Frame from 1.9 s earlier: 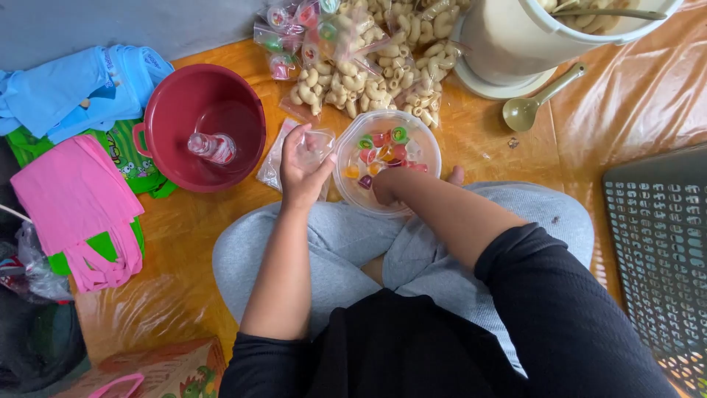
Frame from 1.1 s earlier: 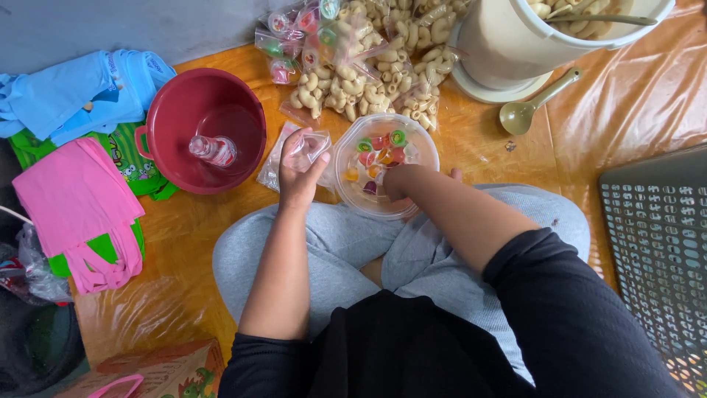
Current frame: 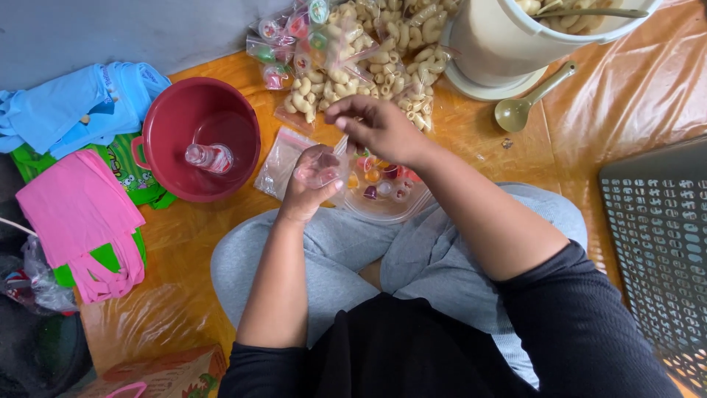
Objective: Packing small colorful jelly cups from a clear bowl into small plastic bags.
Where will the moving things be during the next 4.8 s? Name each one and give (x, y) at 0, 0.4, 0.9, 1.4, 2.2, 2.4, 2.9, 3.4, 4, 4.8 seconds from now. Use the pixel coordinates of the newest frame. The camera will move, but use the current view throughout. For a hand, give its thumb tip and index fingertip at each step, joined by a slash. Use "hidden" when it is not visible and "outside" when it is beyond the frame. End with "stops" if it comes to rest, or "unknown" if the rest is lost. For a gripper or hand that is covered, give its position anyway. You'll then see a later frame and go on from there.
small clear zip bag: (326, 171) (317, 174) (322, 174) (319, 181) (357, 225) (360, 193) (357, 173) (358, 182) (353, 171) (323, 126)
purple jelly cup: (370, 192) (354, 175) (324, 142) (333, 200) (370, 232) hidden hidden hidden (362, 175) (342, 127)
orange jelly cup: (352, 182) (352, 182) (352, 182) (352, 204) (353, 246) hidden hidden hidden hidden hidden
red jelly cup: (328, 176) (326, 191) (331, 193) (327, 187) (361, 258) hidden hidden hidden hidden hidden
left hand: (344, 186)/(328, 149) (323, 178)/(309, 142) (335, 186)/(323, 144) (326, 183)/(313, 144) (346, 244)/(372, 186) (371, 235)/(356, 166) (337, 176)/(339, 169) (351, 182)/(350, 180) (335, 176)/(338, 175) (282, 152)/(281, 142)
right hand: (341, 123)/(331, 111) (364, 202)/(363, 199) (329, 128)/(313, 117) (353, 198)/(351, 191) (375, 232)/(368, 226) (376, 201)/(383, 188) (379, 179)/(378, 170) (360, 187)/(359, 175) (362, 169)/(365, 164) (337, 116)/(335, 113)

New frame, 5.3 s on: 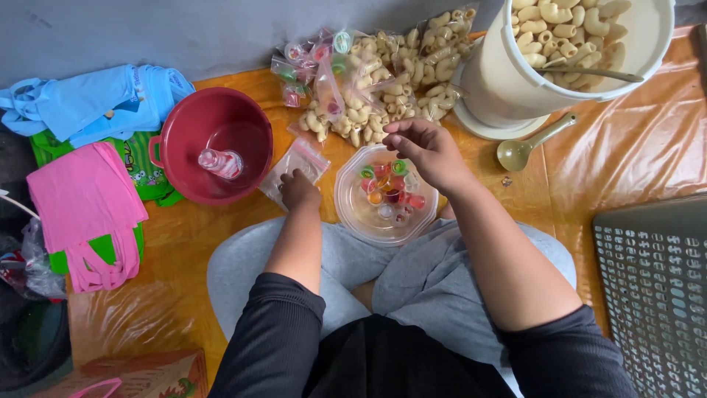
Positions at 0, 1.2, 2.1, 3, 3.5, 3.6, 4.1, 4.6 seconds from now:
small clear zip bag: hidden (295, 171) (289, 164) (349, 197) (346, 182) (349, 181) (354, 192) (349, 231)
left hand: (314, 188)/(300, 178) (303, 182)/(302, 183) (278, 168)/(279, 165) (338, 206)/(338, 199) (334, 197)/(324, 193) (329, 195)/(319, 180) (334, 206)/(333, 190) (374, 232)/(370, 202)
right hand: (395, 141)/(388, 129) (382, 156)/(377, 149) (384, 160)/(378, 150) (369, 202)/(370, 191) (371, 186)/(372, 156) (374, 186)/(378, 150) (375, 202)/(367, 191) (368, 209)/(354, 197)

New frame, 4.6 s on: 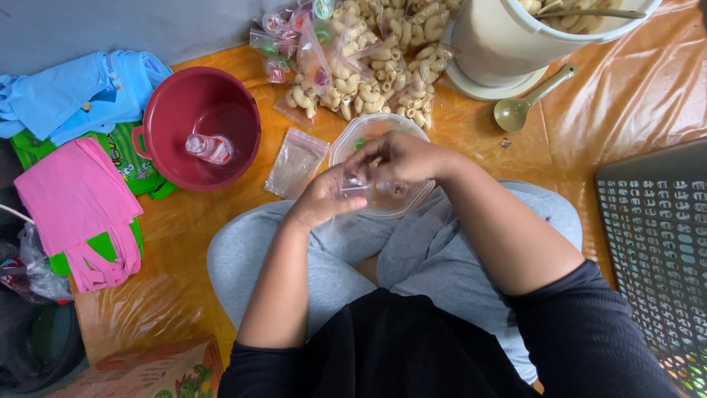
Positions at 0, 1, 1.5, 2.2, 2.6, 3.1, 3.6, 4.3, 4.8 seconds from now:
small clear zip bag: (345, 205) (321, 162) (326, 162) (313, 160) (327, 162) (319, 157) (315, 155) (305, 162) (309, 168)
red jelly cup: hidden (413, 171) hidden hidden (367, 155) hidden hidden (326, 183) (334, 187)
purple jelly cup: (386, 172) (386, 172) (386, 172) (386, 172) (386, 172) (389, 183) (391, 194) (317, 171) (324, 173)
orange jelly cup: (370, 175) (370, 175) (370, 175) (370, 175) (370, 175) (370, 175) (370, 175) (370, 175) (361, 196)
left hand: (370, 204)/(364, 173) (348, 172)/(314, 135) (348, 173)/(319, 138) (335, 164)/(305, 133) (349, 175)/(325, 139) (340, 167)/(316, 135) (335, 162)/(310, 132) (313, 160)/(297, 136) (300, 166)/(300, 144)
right hand: (362, 180)/(347, 169) (378, 191)/(373, 187) (359, 154)/(358, 142) (395, 184)/(401, 180) (367, 169)/(371, 153) (380, 180)/(380, 173) (386, 184)/(385, 184) (360, 176)/(359, 164) (367, 207)/(359, 195)

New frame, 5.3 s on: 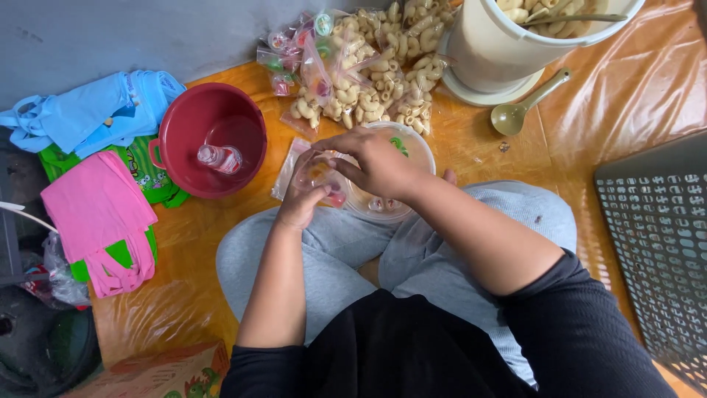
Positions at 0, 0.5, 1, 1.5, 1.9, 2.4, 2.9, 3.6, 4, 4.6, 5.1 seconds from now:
small clear zip bag: (325, 180) (344, 185) (353, 179) (350, 170) (347, 172) (339, 176) (346, 173) (342, 181) (341, 179) (338, 178) (337, 185)
red jelly cup: (335, 200) (366, 216) hidden hidden hidden hidden hidden hidden hidden hidden hidden
purple jelly cup: (334, 189) (343, 195) (352, 201) (335, 192) (331, 192) (334, 190) (348, 184) (337, 189) (337, 187) (336, 187) (345, 191)
orange jelly cup: (318, 172) (332, 207) (341, 228) (343, 205) (339, 205) (340, 205) (357, 194) hidden hidden hidden hidden
left hand: (333, 188)/(321, 150) (346, 206)/(339, 158) (360, 196)/(353, 177) (356, 197)/(340, 169) (359, 199)/(341, 176) (343, 186)/(338, 170) (331, 176)/(326, 164) (336, 177)/(338, 175) (334, 180)/(333, 176) (325, 173)/(324, 172) (313, 175)/(313, 172)
right hand: (329, 161)/(313, 146) (355, 211)/(352, 208) (370, 187)/(366, 178) (366, 174)/(364, 167) (359, 169)/(358, 166) (350, 176)/(349, 173) (355, 171)/(354, 164) (345, 179)/(350, 175) (346, 180)/(353, 175) (347, 175)/(355, 171) (364, 186)/(374, 186)

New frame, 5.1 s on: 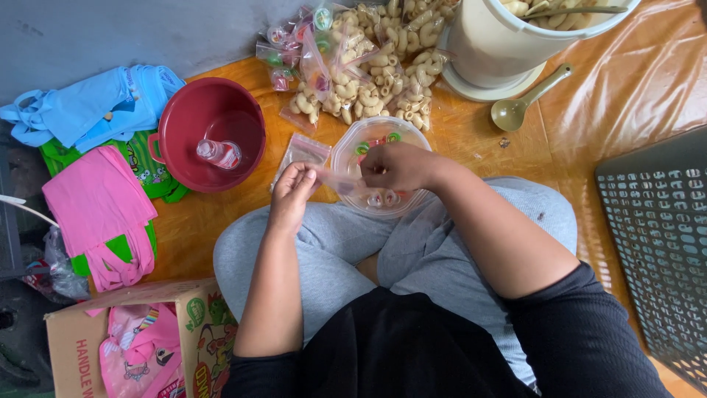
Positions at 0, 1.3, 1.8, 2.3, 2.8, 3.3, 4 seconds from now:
small clear zip bag: (338, 181) (232, 69) stops
left hand: (313, 171)/(313, 168) (298, 183)/(270, 165) (305, 187)/(273, 175) (304, 189)/(272, 175) (306, 189)/(274, 176) (306, 186)/(275, 175) (283, 184)/(273, 175)
right hand: (364, 181)/(374, 182) (654, 151)/(651, 139) (545, 229)/(541, 224) (547, 200)/(545, 197) (549, 200)/(544, 200) (538, 208)/(546, 204) (546, 215)/(542, 202)

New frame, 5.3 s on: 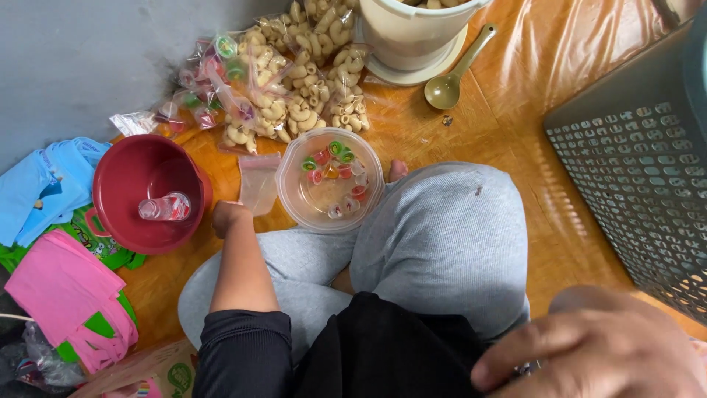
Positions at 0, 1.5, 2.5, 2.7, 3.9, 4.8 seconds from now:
small clear zip bag: (257, 180) (257, 177) (306, 223) (282, 201) (278, 181) (286, 185)
stack of empty zip bags: (258, 186) (243, 193) stops
left hand: (226, 208)/(232, 210) (231, 170)/(231, 176) (259, 184)/(270, 200) (224, 184)/(258, 193) (249, 201)/(238, 191) (254, 181)/(263, 198)
right hand: outside (299, 172)/(294, 135) (299, 201)/(301, 191) (296, 176)/(296, 169) (291, 196)/(271, 152) (288, 156)/(305, 172)

